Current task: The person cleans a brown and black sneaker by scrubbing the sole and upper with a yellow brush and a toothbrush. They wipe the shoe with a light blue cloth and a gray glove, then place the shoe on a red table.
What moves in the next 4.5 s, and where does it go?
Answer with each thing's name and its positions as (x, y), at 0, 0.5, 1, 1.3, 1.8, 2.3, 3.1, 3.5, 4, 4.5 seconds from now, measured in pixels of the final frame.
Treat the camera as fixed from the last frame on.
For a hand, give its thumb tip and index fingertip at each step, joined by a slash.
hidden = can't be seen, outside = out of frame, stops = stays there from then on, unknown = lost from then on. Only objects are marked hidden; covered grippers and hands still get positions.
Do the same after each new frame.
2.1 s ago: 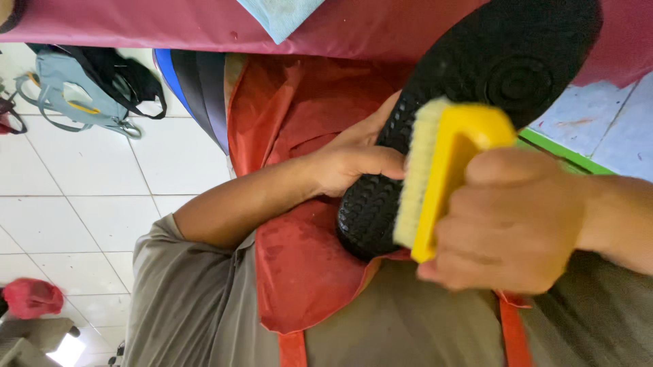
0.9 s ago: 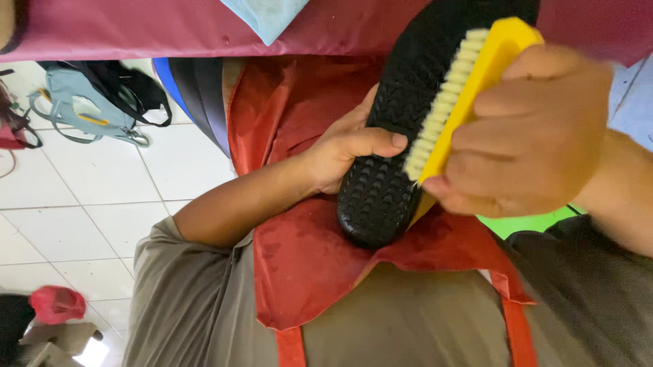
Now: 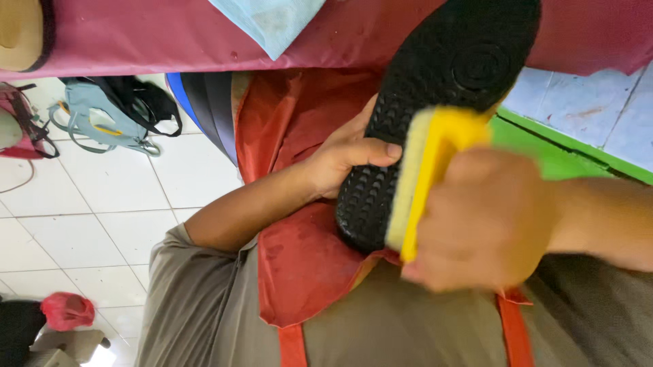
brown sneaker with black sole and stripes: (434, 97) (321, 77) outside outside outside outside outside outside outside (267, 14)
yellow scrub brush with pale bristles: (431, 178) outside outside outside stops
left hand: (393, 163)/(412, 100) (290, 125)/(316, 92) (124, 16)/outside (137, 0)/outside (114, 10)/outside (120, 8)/outside (156, 7)/outside (119, 2)/outside (132, 16)/outside (236, 65)/(258, 29)
right hand: (412, 243)/(454, 231) outside outside outside outside outside outside outside outside outside

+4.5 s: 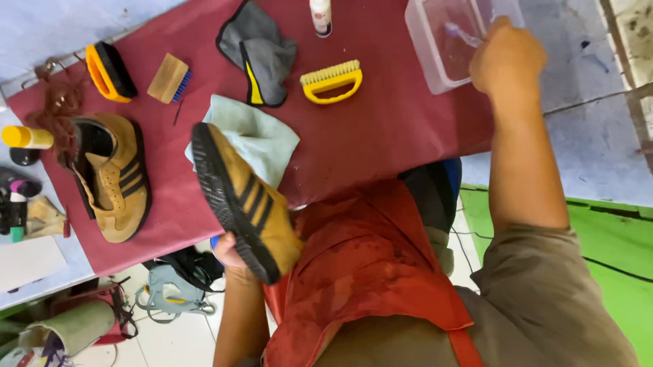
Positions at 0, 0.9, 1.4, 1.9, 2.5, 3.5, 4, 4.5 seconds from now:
brown sneaker with black sole and stripes: (245, 204) (322, 195) (313, 201) (324, 210) (322, 208) (335, 211) stops
clear toothbrush with purple head: (471, 40) (475, 73) (483, 87) (400, 193) (349, 251) (389, 262) (384, 263) (380, 259)
left hand: (232, 237)/(242, 213) (309, 233)/(324, 206) (288, 216)/(311, 190) (301, 219)/(324, 190) (311, 221)/(334, 198) (324, 221)/(343, 202) (320, 226)/(338, 205) (323, 228)/(340, 208)
right hand: (487, 56)/(500, 44) (498, 96)/(494, 91) (496, 104)/(492, 102) (405, 168)/(416, 164) (362, 267)/(364, 217) (396, 273)/(418, 228) (388, 274)/(420, 235) (385, 274)/(403, 230)

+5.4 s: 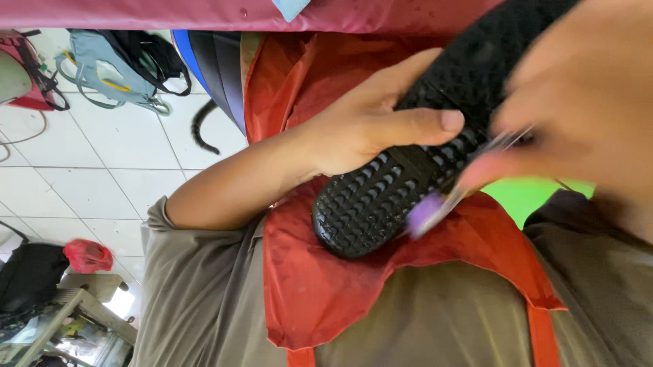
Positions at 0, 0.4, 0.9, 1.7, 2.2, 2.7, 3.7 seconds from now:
clear toothbrush with purple head: (471, 171) (451, 189) (460, 184) (458, 184) (455, 186) (459, 192) (485, 169)
left hand: (457, 129)/(478, 90) (457, 121)/(484, 82) (458, 119)/(485, 78) (453, 120)/(479, 87) (449, 125)/(478, 80) (463, 132)/(487, 94) (459, 129)/(484, 84)
right hand: (469, 196)/(522, 147) (432, 207)/(484, 157) (454, 200)/(524, 163) (455, 202)/(535, 173) (462, 201)/(513, 155) (456, 204)/(548, 191) (472, 199)/(521, 144)

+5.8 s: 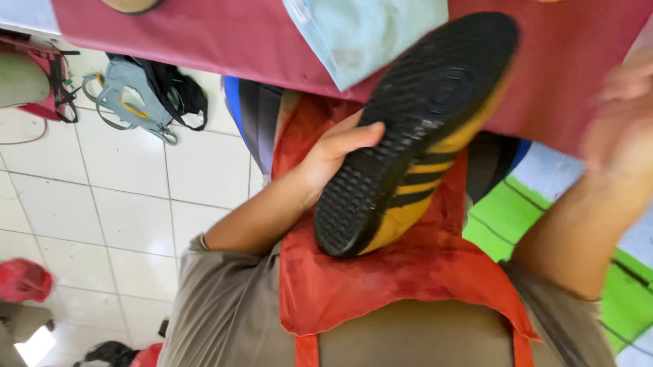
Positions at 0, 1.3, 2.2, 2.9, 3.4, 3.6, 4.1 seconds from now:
brown sneaker with black sole and stripes: (413, 138) (229, 128) (375, 131) (357, 24) (408, 8) outside (413, 7)
gray and yellow cleaning mitt: hidden outside (360, 60) (418, 174) outside (429, 73) (477, 39)
left hand: (382, 136)/(407, 113) (199, 138)/(237, 116) (351, 102)/(353, 90) (323, 17)/outside (411, 58)/(394, 27) (372, 32)/(368, 29) (393, 50)/(389, 41)
right hand: outside/(646, 80) outside (377, 106)/(384, 65) (428, 192)/(425, 171) (448, 50)/outside (407, 125)/(414, 107) (443, 97)/(449, 57)

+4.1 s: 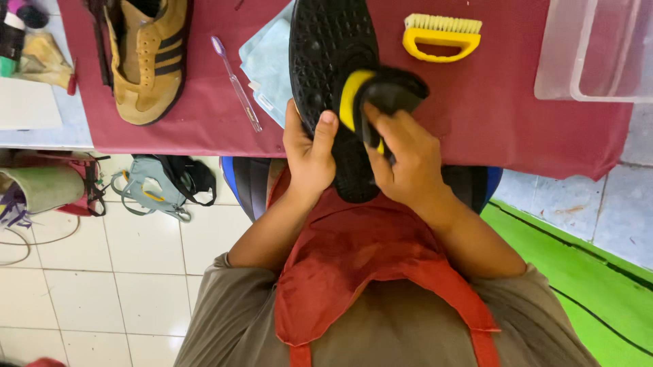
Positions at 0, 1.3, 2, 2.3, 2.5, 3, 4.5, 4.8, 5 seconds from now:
brown sneaker with black sole and stripes: (332, 87) (403, 130) (354, 97) (285, 72) (295, 92) (381, 189) (386, 183) (376, 187) (354, 171)
gray and yellow cleaning mitt: (380, 100) (457, 65) (378, 161) (343, 222) (407, 183) (437, 162) hidden hidden hidden
left hand: (325, 117)/(322, 111) (384, 186)/(367, 144) (340, 136)/(301, 88) (221, 62)/(271, 35) (244, 76)/(295, 59) (355, 166)/(380, 167) (356, 165)/(377, 151) (343, 152)/(381, 155) (284, 123)/(367, 122)
right hand: (368, 143)/(365, 115) (493, 56)/(485, 46) (376, 164)/(379, 159) (354, 222)/(357, 211) (430, 189)/(431, 157) (456, 200)/(465, 154) unknown

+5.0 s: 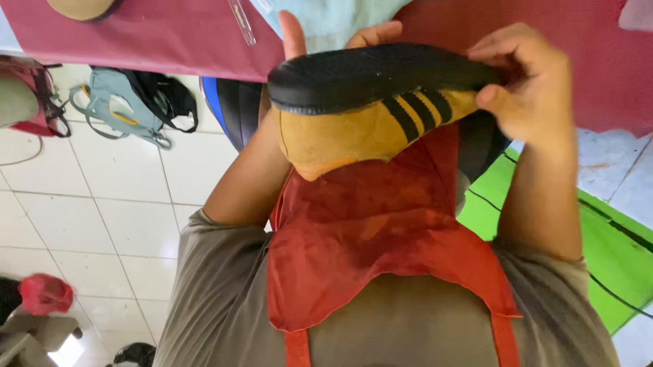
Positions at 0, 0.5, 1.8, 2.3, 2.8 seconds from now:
brown sneaker with black sole and stripes: (377, 107) (348, 78) (360, 120) (411, 139) (416, 142)
yellow scrub brush with pale bristles: outside outside (508, 159) (587, 136) (581, 149)
left hand: (289, 30)/(404, 38) (205, 20)/outside (383, 86)/(392, 118) (335, 140)/(381, 188) (333, 149)/(373, 186)
right hand: (483, 104)/(474, 67) (384, 195)/(368, 126) (444, 234)/(457, 211) (489, 213)/(513, 206) (491, 208)/(508, 194)

